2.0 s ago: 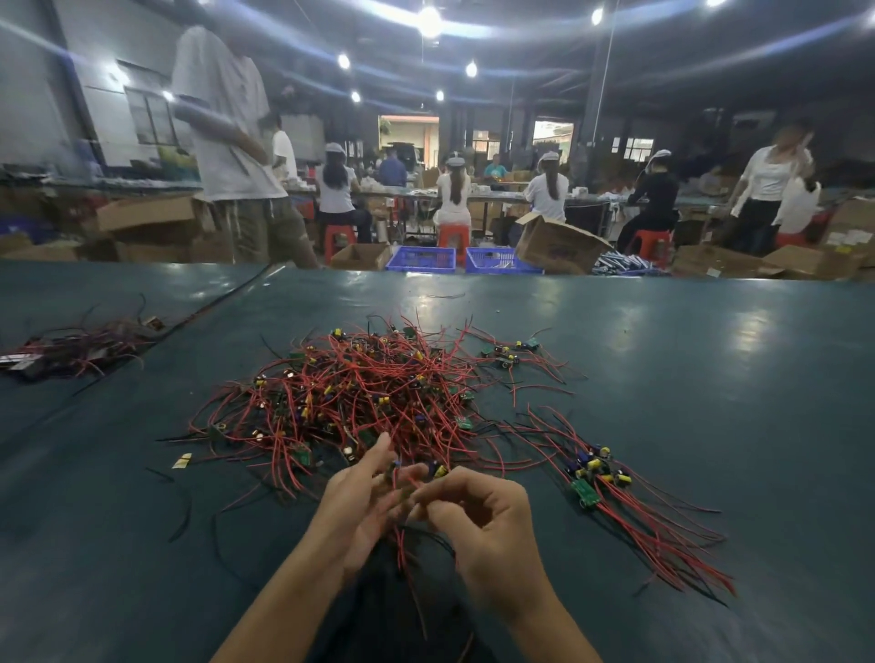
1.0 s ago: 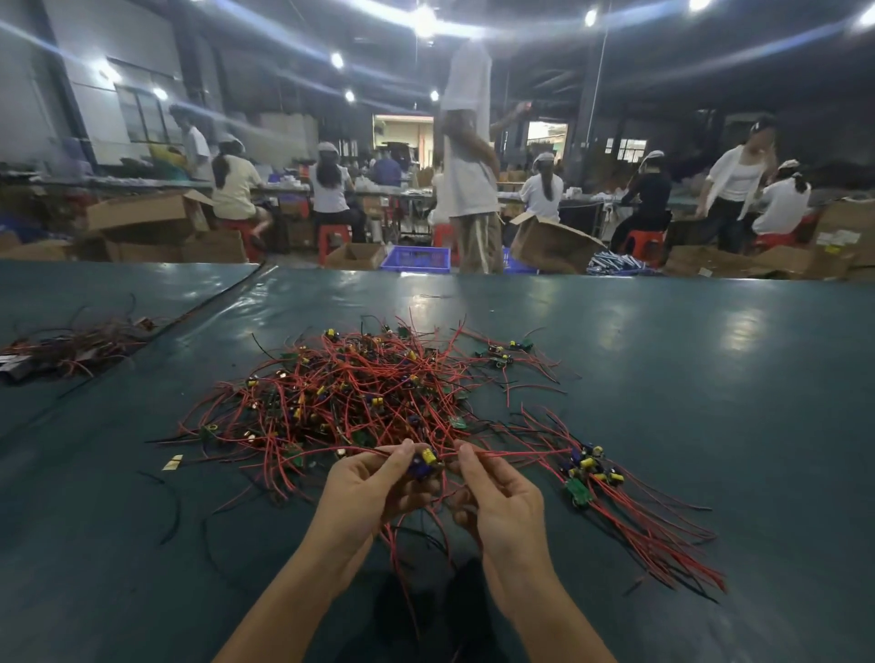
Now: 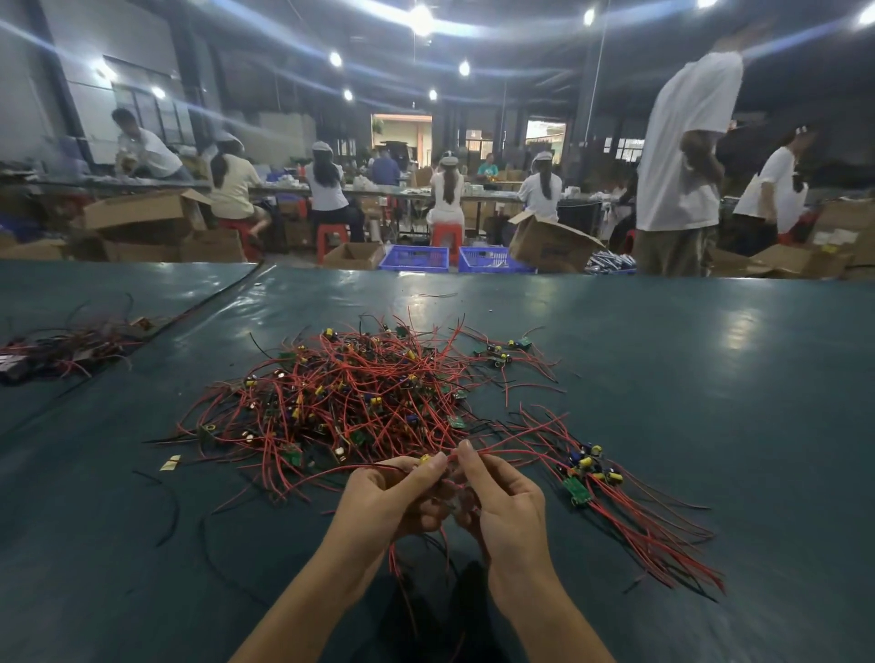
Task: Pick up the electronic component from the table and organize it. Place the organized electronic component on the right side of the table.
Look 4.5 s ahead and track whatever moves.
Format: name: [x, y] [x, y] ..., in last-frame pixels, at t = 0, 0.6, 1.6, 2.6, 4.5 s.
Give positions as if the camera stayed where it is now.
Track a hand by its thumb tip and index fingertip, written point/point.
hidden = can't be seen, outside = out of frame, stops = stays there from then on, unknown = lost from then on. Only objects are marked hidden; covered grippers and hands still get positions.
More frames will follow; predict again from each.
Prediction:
small circuit board with red wires: [446, 468] [432, 471] [430, 494] [419, 498] [416, 486]
left hand: [447, 459]/[452, 477] [433, 469]/[437, 482] [473, 495]/[460, 511] [441, 506]/[427, 519] [430, 448]/[442, 485]
right hand: [455, 448]/[442, 466] [436, 458]/[424, 479] [507, 444]/[492, 450] [503, 446]/[483, 447] [431, 463]/[418, 477]

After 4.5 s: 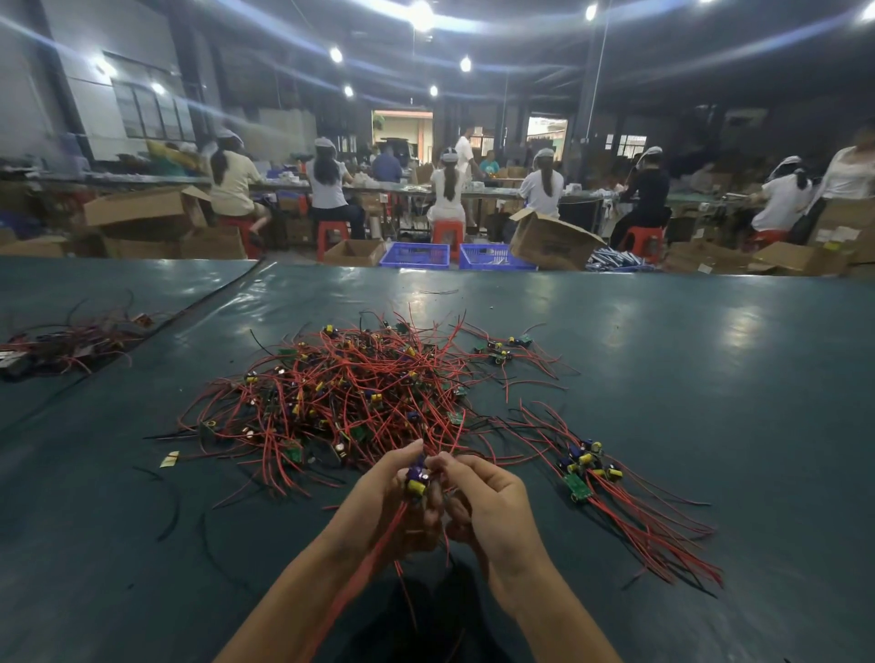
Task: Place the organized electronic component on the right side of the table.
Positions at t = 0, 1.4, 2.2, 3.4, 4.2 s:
small circuit board with red wires: [417, 480] [434, 523] [405, 470] [587, 452] hidden
left hand: [430, 443]/[442, 479] [454, 492]/[460, 533] [411, 428]/[432, 455] [387, 447]/[403, 447] [395, 457]/[410, 458]
right hand: [431, 458]/[419, 472] [488, 443]/[489, 444] [470, 429]/[451, 453] [583, 441]/[584, 435] [534, 454]/[534, 429]

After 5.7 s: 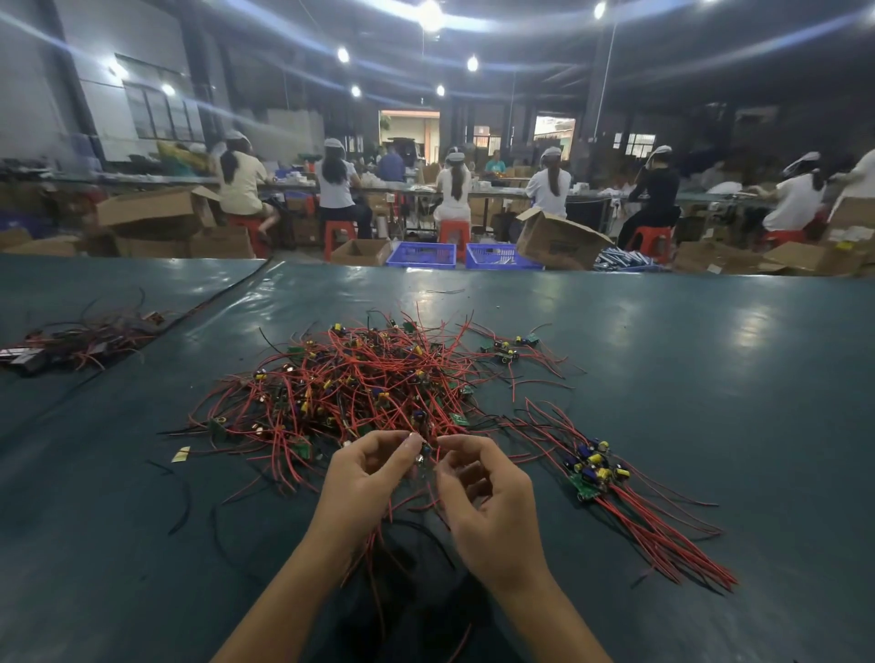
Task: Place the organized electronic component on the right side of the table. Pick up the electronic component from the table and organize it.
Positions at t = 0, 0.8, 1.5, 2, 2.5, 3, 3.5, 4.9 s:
small circuit board with red wires: [425, 455] [422, 431] [498, 435] [526, 341] stops
small circuit board with red and black wires: hidden hidden hidden hidden hidden [404, 489] [391, 420] [452, 469]
left hand: [419, 436]/[422, 441] [400, 423]/[419, 420] [425, 458]/[435, 463] [425, 489]/[420, 459] [396, 482]/[413, 467] [398, 440]/[409, 460] [402, 429]/[411, 408] [431, 445]/[429, 465]
right hand: [438, 461]/[434, 446] [449, 436]/[437, 465] [496, 425]/[489, 444] [489, 400]/[492, 406] [426, 439]/[431, 469] [409, 490]/[406, 513] [536, 415]/[481, 423] [470, 444]/[464, 466]

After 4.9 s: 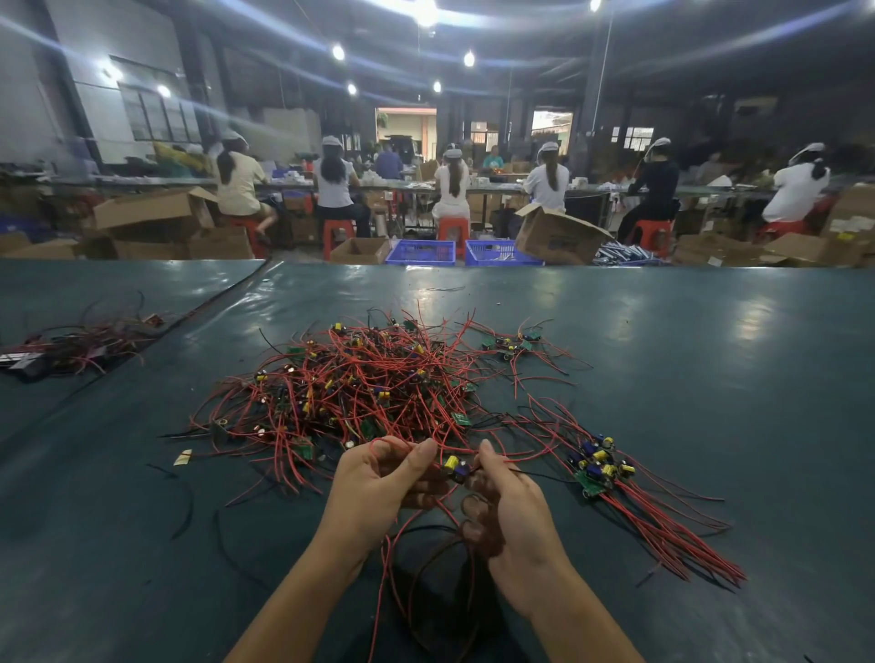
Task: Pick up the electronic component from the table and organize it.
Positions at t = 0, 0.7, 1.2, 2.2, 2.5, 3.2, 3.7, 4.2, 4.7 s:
small circuit board with red and black wires: [457, 469] [454, 473] [433, 471] [426, 479] [430, 481] [417, 473] [402, 424] [372, 419] [408, 437]
left hand: [435, 445]/[433, 465] [459, 468]/[463, 462] [453, 465]/[443, 469] [447, 471]/[442, 489] [458, 471]/[450, 490] [454, 472]/[439, 484] [414, 432]/[415, 429] [370, 412]/[382, 417] [411, 422]/[419, 443]
right hand: [474, 443]/[468, 466] [460, 450]/[449, 457] [450, 459]/[437, 481] [441, 462]/[440, 481] [465, 450]/[453, 452] [515, 431]/[513, 420] [519, 428]/[511, 418] [487, 440]/[469, 433] [480, 433]/[449, 453]

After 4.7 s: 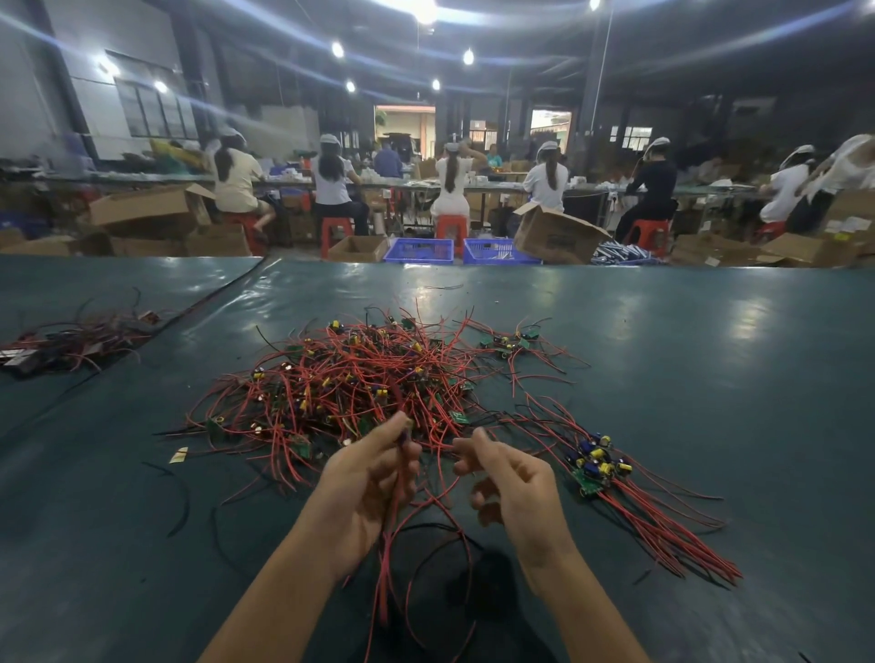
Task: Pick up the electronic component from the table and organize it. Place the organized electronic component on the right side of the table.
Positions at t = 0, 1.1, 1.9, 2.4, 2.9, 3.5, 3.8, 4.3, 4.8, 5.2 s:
small circuit board with red and black wires: [406, 435] [465, 498] [465, 474] [468, 466] [563, 433] [619, 396] [598, 444] [608, 471] [618, 501] [618, 501]
left hand: [409, 419]/[417, 441] [477, 505]/[447, 523] [469, 493]/[468, 499] [462, 483]/[462, 499] [488, 523]/[489, 541] [455, 484]/[467, 494] [457, 483]/[470, 491] [457, 483]/[472, 491] [439, 468]/[452, 474] [408, 464]/[411, 462]
right hand: [478, 431]/[447, 451] [521, 433]/[511, 437] [458, 445]/[447, 469] [467, 441]/[459, 469] [568, 411]/[546, 424] [638, 386]/[616, 379] [594, 420]/[582, 426] [545, 450]/[535, 451] [536, 416]/[530, 423] [434, 436]/[435, 455]

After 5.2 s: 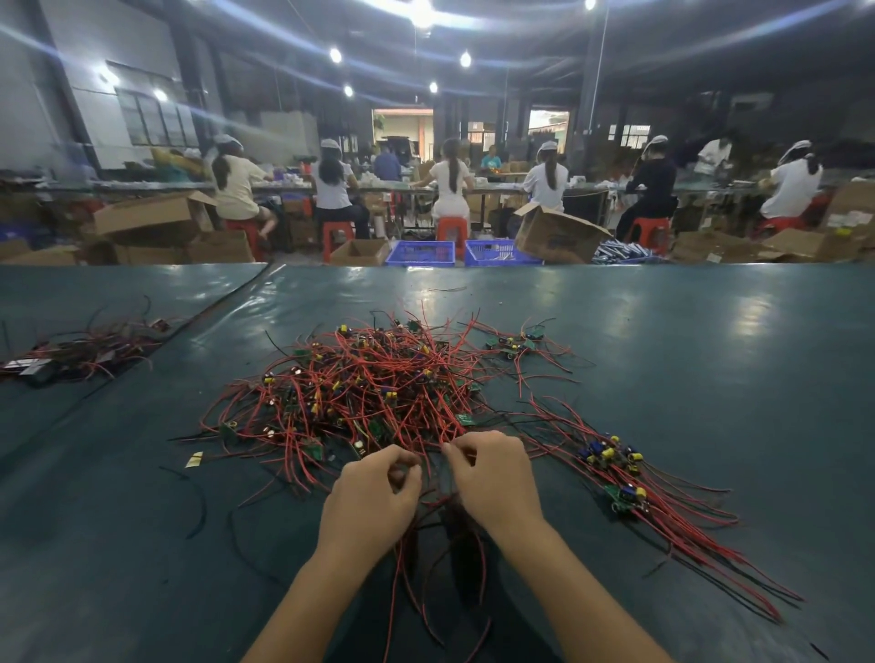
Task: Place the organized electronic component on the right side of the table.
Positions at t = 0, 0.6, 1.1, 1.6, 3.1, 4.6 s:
green circuit board with red wires: hidden [435, 446] [453, 451] [453, 453] [425, 471] [430, 474]
left hand: [420, 464]/[423, 462] [420, 437]/[431, 438] [431, 434]/[459, 438] [429, 431]/[457, 440] [472, 460]/[468, 495] [469, 458]/[464, 487]
right hand: [445, 437]/[446, 455] [460, 439]/[436, 436] [465, 436]/[450, 453] [467, 450]/[476, 435] [508, 430]/[496, 436] [465, 442]/[450, 440]

